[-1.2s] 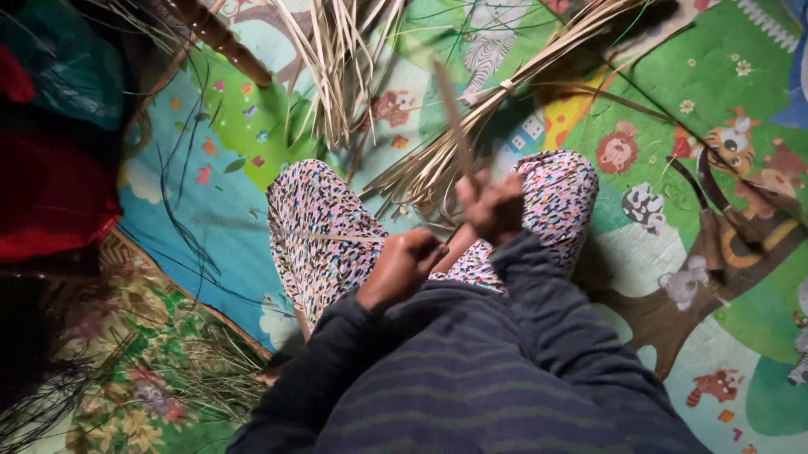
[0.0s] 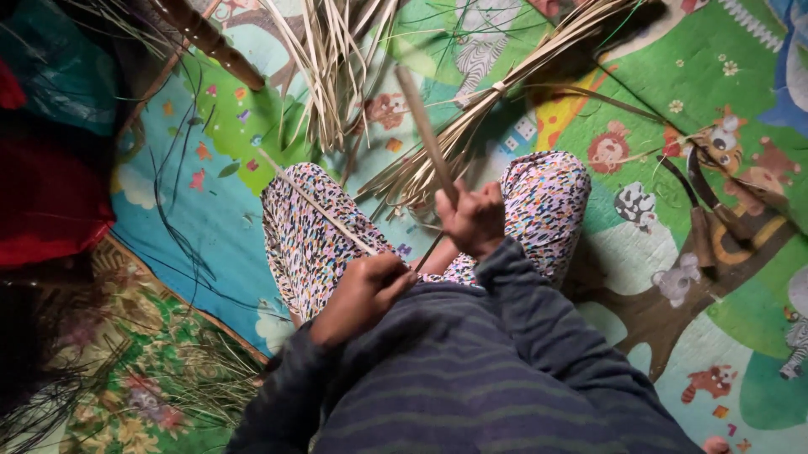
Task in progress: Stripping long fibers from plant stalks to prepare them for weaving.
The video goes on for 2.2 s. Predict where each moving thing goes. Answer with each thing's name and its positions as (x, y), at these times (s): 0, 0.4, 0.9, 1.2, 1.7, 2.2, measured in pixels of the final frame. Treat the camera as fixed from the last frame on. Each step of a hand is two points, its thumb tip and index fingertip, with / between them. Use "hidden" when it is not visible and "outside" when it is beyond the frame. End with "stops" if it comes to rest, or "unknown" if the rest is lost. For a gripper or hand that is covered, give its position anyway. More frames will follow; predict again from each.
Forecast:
flat wooden scraping stick: (429, 141) (500, 107) (426, 155) (444, 152) (558, 82) (662, 77)
long thin plant fiber strip: (360, 245) (324, 295) (336, 271) (347, 259) (349, 289) (318, 307)
left hand: (412, 280)/(408, 285) (325, 340)/(324, 339) (444, 249)/(439, 235) (454, 247)/(445, 253) (418, 311)/(420, 314) (382, 330)/(382, 340)
right hand: (434, 192)/(453, 201) (494, 161)/(502, 176) (436, 199)/(454, 202) (449, 194)/(467, 202) (545, 142)/(560, 156) (618, 134)/(619, 150)

